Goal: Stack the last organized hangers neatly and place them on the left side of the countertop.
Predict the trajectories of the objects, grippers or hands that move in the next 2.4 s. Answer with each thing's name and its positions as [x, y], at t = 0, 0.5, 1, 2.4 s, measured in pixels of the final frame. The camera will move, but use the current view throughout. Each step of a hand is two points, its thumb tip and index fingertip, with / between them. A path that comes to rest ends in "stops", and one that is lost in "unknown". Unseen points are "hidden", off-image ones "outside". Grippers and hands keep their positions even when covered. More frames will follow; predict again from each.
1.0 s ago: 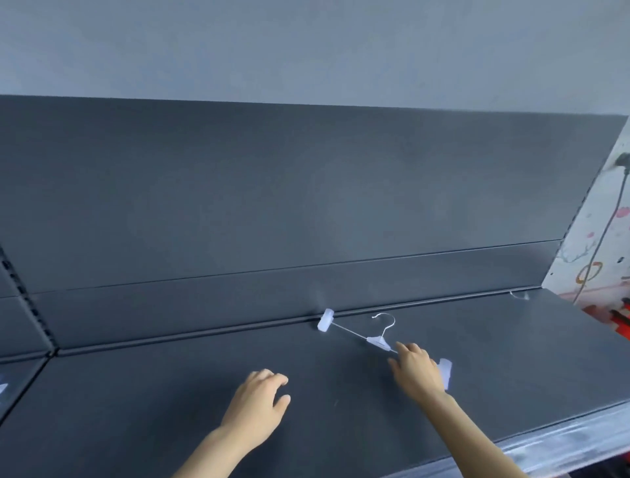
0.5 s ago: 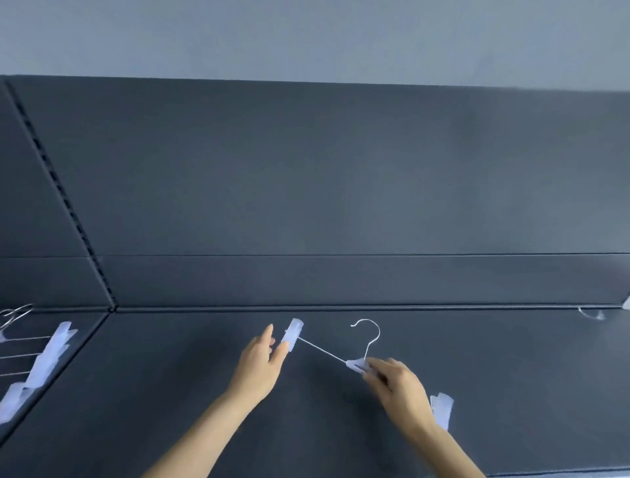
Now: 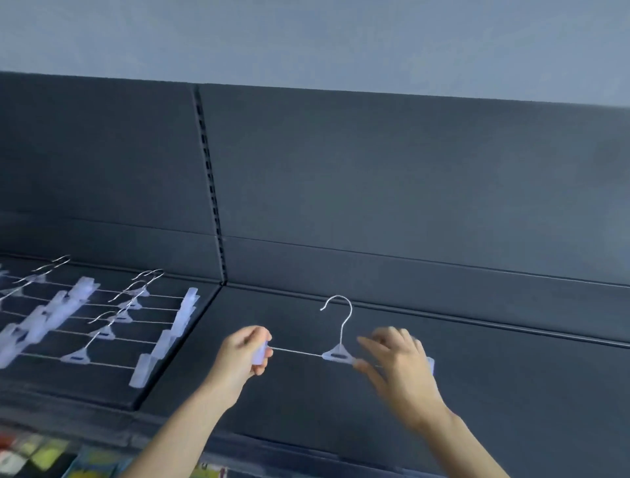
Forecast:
white clip hanger with metal hook: [339, 355] [109, 360] outside outside
left hand: [263, 335]/[272, 343] [7, 345]/[7, 360] outside outside
right hand: [358, 358]/[356, 353] [208, 336]/[199, 364] [83, 308]/[79, 326] outside

